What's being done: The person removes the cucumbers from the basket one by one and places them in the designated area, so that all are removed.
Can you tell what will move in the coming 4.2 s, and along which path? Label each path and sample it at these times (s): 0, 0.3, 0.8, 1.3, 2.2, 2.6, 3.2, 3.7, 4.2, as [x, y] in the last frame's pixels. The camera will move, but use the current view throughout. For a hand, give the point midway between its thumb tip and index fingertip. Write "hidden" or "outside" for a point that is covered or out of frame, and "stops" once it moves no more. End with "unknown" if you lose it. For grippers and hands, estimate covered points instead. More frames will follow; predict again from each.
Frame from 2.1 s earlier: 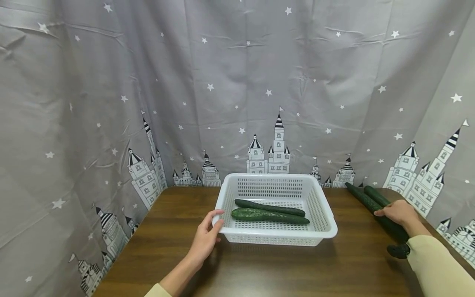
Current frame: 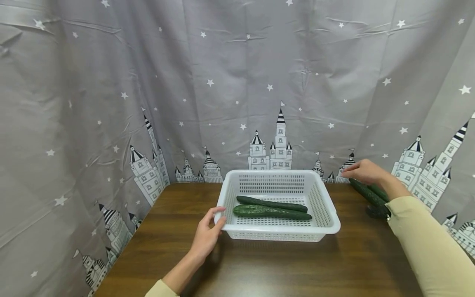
right hand: [331, 174] [316, 170] [294, 170] [278, 178] [271, 196] [269, 202] stops

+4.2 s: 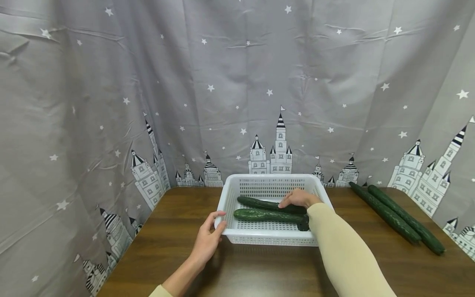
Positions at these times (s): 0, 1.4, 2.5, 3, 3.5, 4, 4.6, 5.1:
dark green cucumber: [272, 205] [273, 205] [273, 186] [281, 176] [298, 170] [316, 170] [338, 176] [353, 189]
right hand: [271, 206] [270, 205] [270, 186] [279, 176] [295, 171] [311, 171] [332, 177] [345, 189]

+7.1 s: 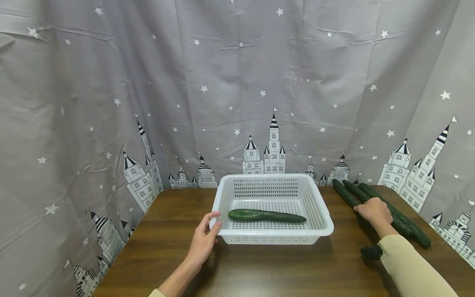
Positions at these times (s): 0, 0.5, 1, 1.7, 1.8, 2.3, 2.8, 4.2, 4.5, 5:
right hand: [350, 209] [349, 211] [349, 212] [348, 199] [345, 196] [326, 181] [307, 175] [266, 192] [264, 200] [263, 210]

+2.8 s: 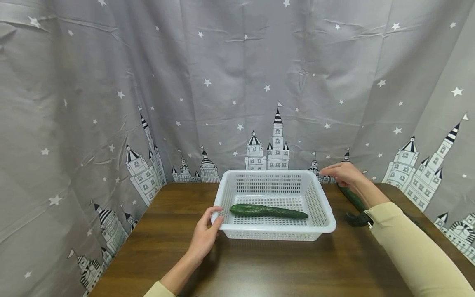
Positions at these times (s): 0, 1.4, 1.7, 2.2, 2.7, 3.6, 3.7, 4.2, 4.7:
right hand: [310, 173] [268, 188] [266, 196] [265, 206] [266, 211] [266, 203] stops

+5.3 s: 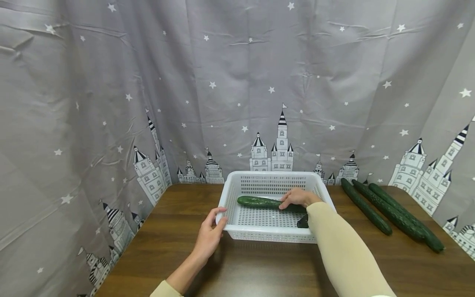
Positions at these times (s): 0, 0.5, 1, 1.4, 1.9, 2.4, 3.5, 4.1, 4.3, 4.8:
bumpy green cucumber with a thick end: [276, 204] [277, 202] [278, 195] [280, 188] [285, 182] [294, 175] [325, 169] [342, 173] [345, 179] [348, 188]
right hand: [271, 204] [271, 202] [272, 195] [274, 188] [278, 181] [287, 175] [318, 171] [333, 176] [335, 181] [336, 192]

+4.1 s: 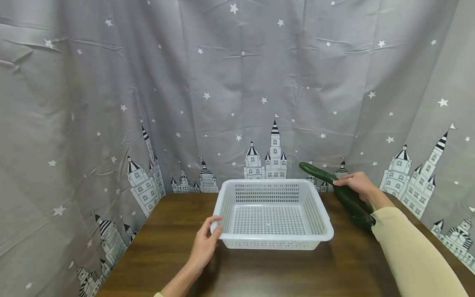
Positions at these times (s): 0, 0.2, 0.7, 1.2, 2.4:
bumpy green cucumber with a thick end: [333, 179] [336, 185] [339, 193] [341, 209] [346, 212]
right hand: [325, 181] [327, 186] [329, 198] [331, 212] [336, 212]

